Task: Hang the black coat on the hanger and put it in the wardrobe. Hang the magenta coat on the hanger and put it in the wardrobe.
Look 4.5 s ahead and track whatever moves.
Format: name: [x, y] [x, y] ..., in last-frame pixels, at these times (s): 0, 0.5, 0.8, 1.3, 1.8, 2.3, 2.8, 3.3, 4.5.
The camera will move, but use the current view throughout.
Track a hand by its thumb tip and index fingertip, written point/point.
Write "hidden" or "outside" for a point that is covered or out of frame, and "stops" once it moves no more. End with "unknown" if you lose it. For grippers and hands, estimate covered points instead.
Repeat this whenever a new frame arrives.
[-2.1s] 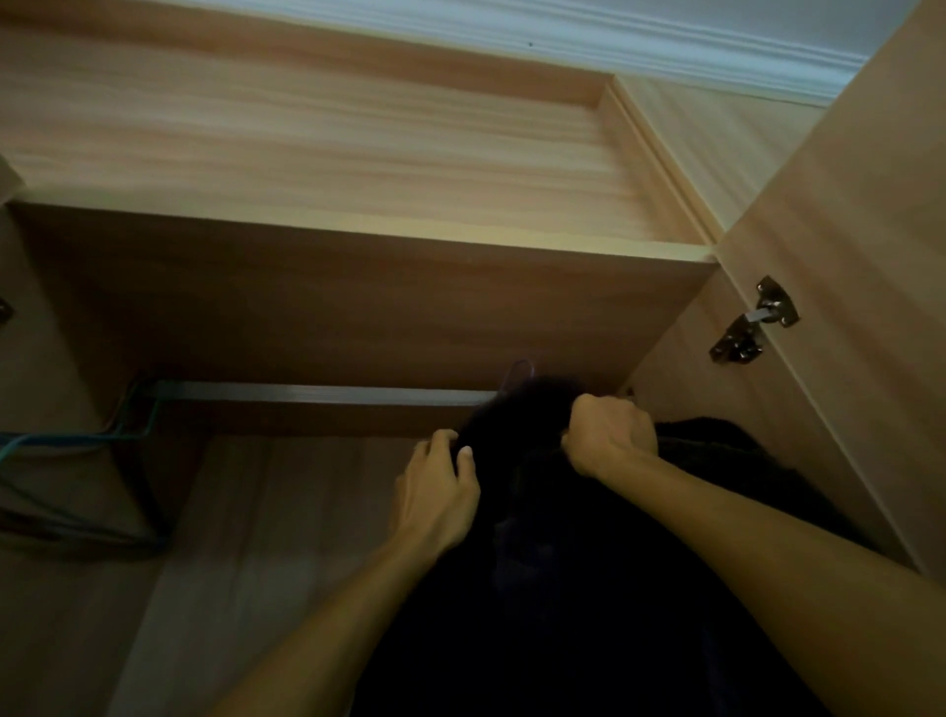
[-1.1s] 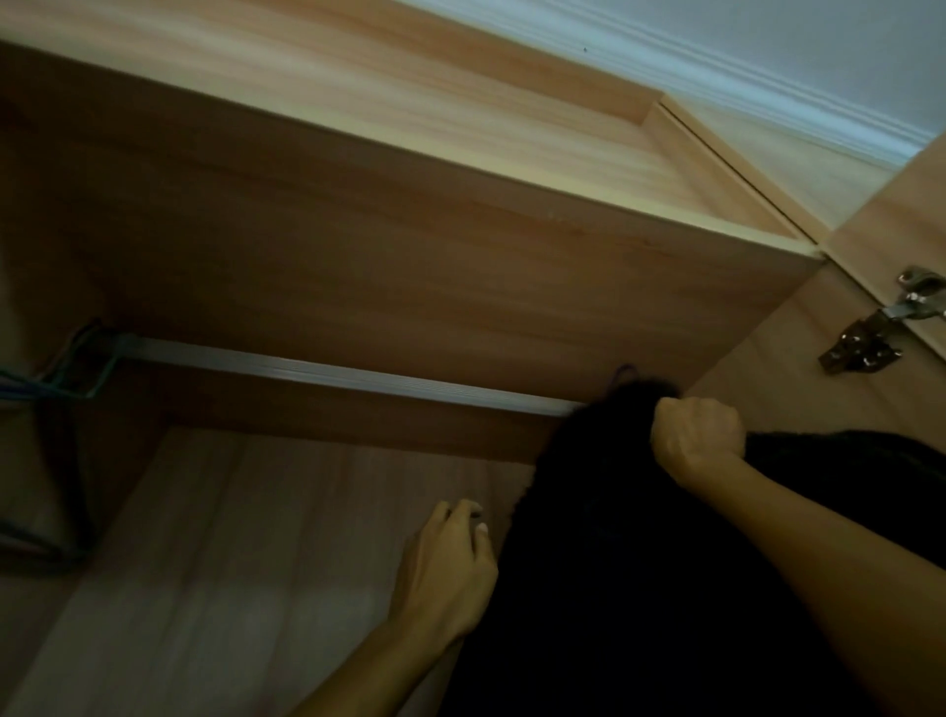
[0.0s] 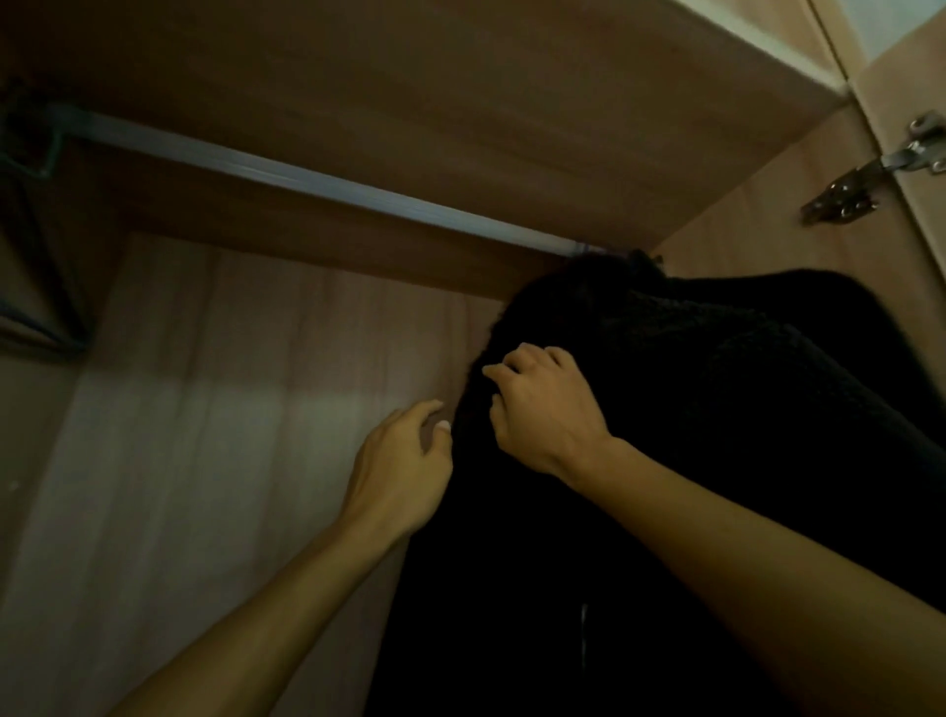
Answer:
left hand: [442, 413]/[440, 387] outside unknown
right hand: [492, 395]/[488, 371] outside/[566, 681] outside unknown

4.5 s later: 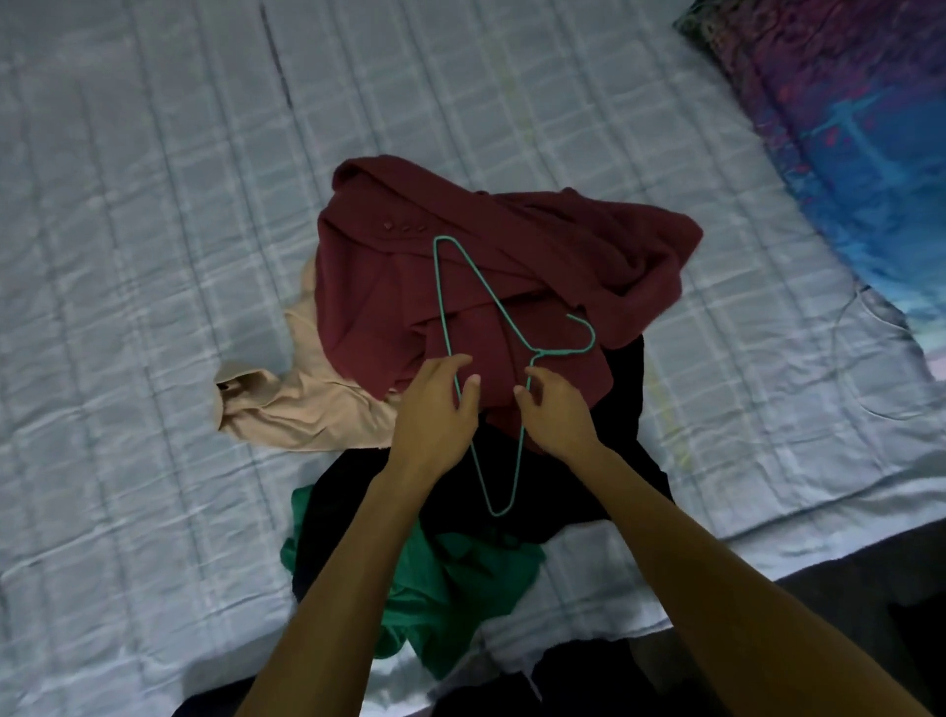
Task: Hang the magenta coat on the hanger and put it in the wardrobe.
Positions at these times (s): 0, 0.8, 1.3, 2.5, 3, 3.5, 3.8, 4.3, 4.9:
magenta coat: [480, 281] [480, 281] [471, 290] [456, 319] [435, 353] [146, 528] outside hidden hidden
teal hanger: [495, 362] [540, 305] [650, 291] [581, 326] [527, 312] [232, 352] [31, 572] hidden hidden
left hand: [473, 376]/[468, 355] [446, 266]/[453, 246] [544, 285]/[561, 241] [484, 390]/[473, 379] [305, 293]/[344, 258] unknown
right hand: [515, 386]/[522, 373] [581, 282]/[550, 290] [697, 273]/[656, 290] [626, 297]/[590, 332] [562, 254]/[520, 295] outside unknown

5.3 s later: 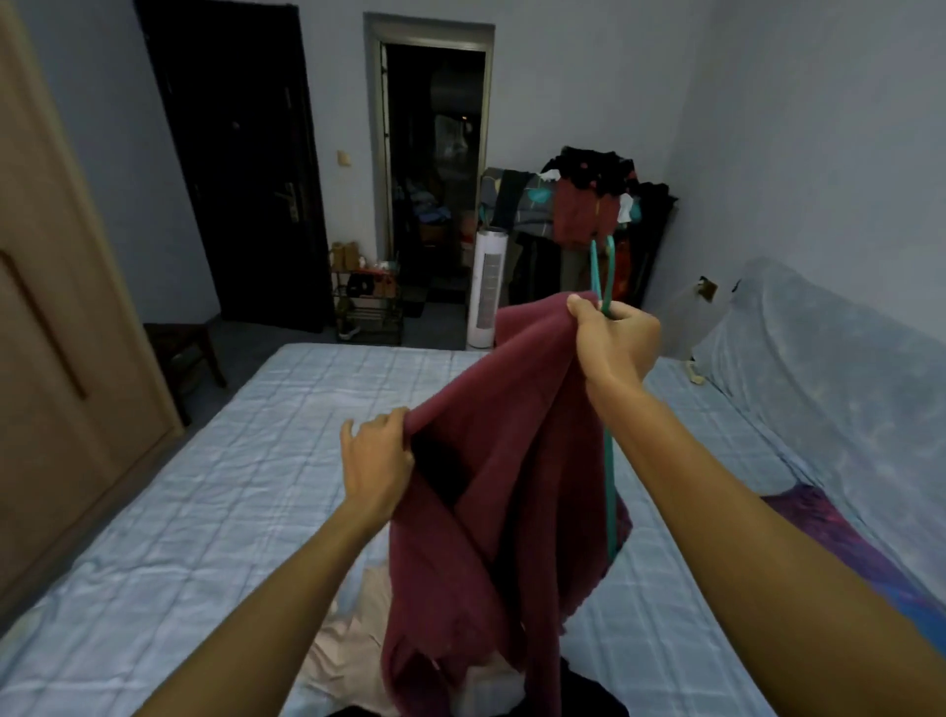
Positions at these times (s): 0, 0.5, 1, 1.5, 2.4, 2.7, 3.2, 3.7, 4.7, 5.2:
magenta coat: [495, 503] [481, 559] [446, 622] [457, 596] [492, 609] [470, 592] [408, 571] [413, 552] [470, 450] [493, 434]
teal hanger: [606, 384] [611, 455] [537, 483] [521, 474] [520, 498] [491, 482] [448, 455] [404, 432] [479, 311] [490, 252]
left hand: [395, 446]/[403, 419] [400, 354]/[408, 340] [363, 415]/[377, 409] [387, 388]/[390, 383] [494, 469]/[479, 451] [456, 448]/[447, 429] [408, 418]/[405, 396] [355, 415]/[358, 388] [422, 304]/[421, 284] [438, 269]/[414, 262]
right hand: [575, 295]/[575, 321] [599, 375]/[592, 398] [568, 427]/[544, 446] [546, 439]/[532, 456] [537, 453]/[525, 461] [588, 466]/[562, 484] [478, 534]/[484, 510] [518, 480]/[521, 491] [590, 319]/[599, 309] [597, 249]/[611, 255]

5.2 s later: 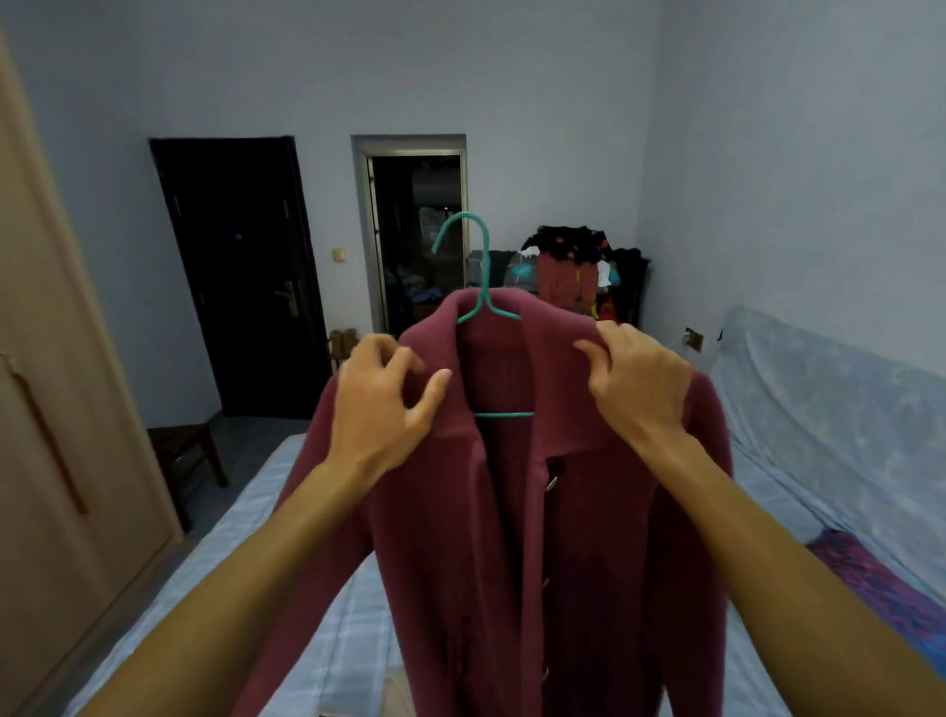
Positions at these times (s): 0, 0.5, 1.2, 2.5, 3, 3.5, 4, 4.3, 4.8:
magenta coat: [510, 517] [467, 551] [178, 689] hidden hidden hidden hidden hidden hidden
teal hanger: [488, 347] [447, 367] [46, 428] hidden hidden hidden hidden hidden hidden
left hand: [444, 369]/[421, 363] [396, 349]/[387, 343] outside unknown
right hand: [582, 336]/[595, 338] [547, 367]/[562, 365] [195, 384]/[244, 384] unknown

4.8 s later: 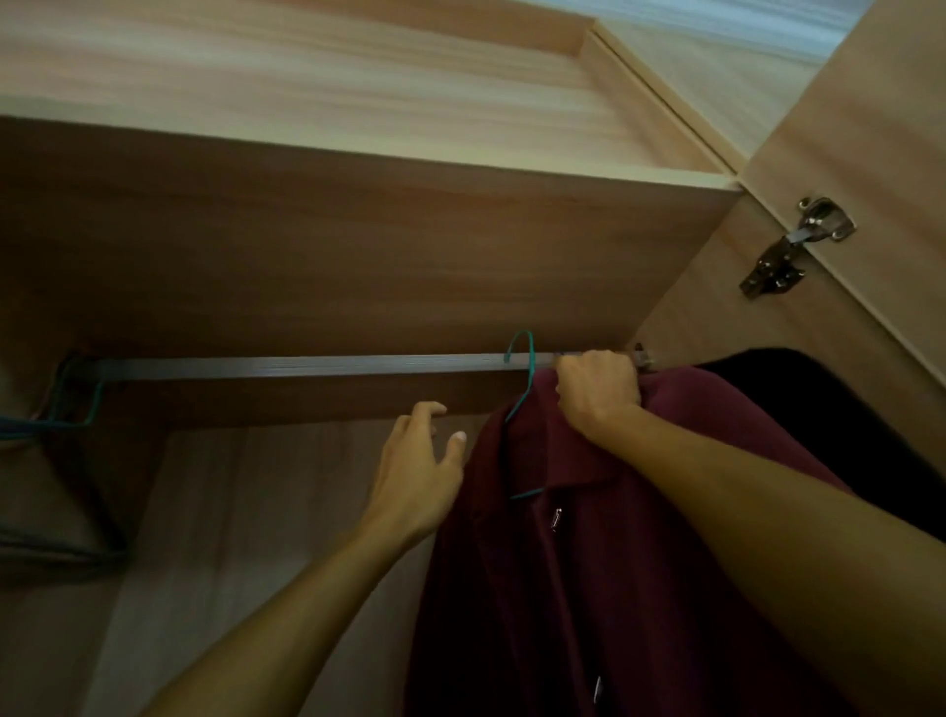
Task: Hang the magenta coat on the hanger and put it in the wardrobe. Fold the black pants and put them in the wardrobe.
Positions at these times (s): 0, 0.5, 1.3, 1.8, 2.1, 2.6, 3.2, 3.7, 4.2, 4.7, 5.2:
magenta coat: [591, 562] [583, 541] outside outside hidden hidden hidden hidden hidden hidden hidden
teal hanger: [525, 414] [511, 405] [477, 460] hidden hidden hidden hidden hidden hidden hidden hidden
left hand: [462, 423]/[449, 398] [456, 425]/[451, 403] outside unknown
right hand: [566, 371]/[566, 373] [551, 388]/[548, 395] outside unknown

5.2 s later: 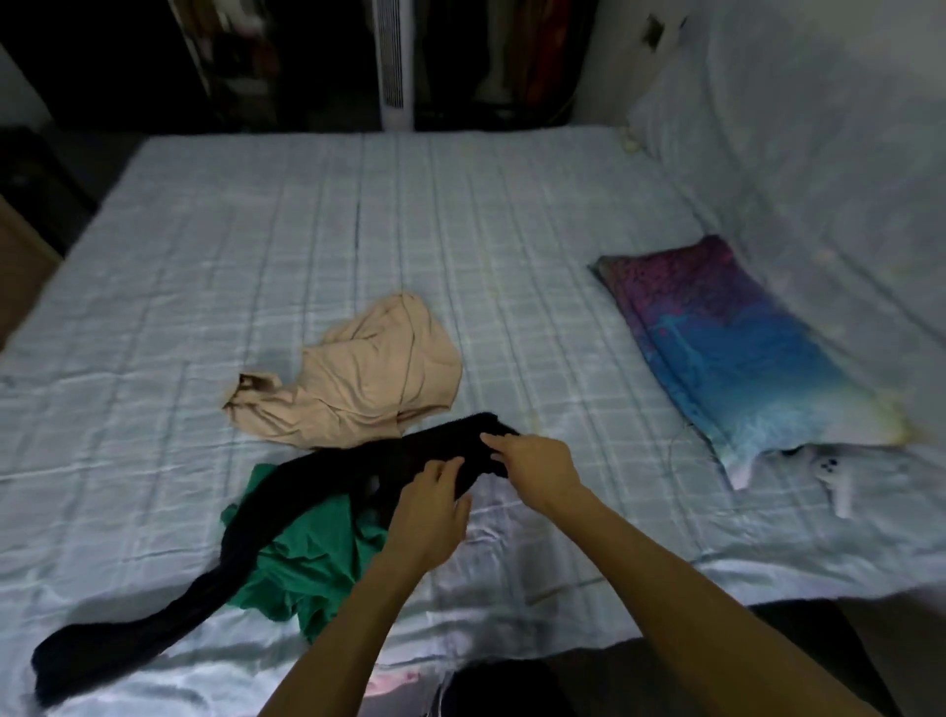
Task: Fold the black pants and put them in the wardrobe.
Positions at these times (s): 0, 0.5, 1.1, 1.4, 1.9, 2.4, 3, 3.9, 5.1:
black pants: [377, 466] [481, 438] [564, 278] [594, 200] [592, 132] [552, 29] outside [535, 425] [487, 421]
left hand: [469, 488]/[458, 452] [522, 344]/[471, 294] [736, 139]/[638, 39] [575, 99]/[569, 98] outside outside outside [505, 571]/[498, 561] [497, 605]/[485, 550]
right hand: [498, 455]/[481, 429] [524, 226]/[501, 227] outside outside outside outside outside [635, 577]/[626, 569] [524, 578]/[510, 529]

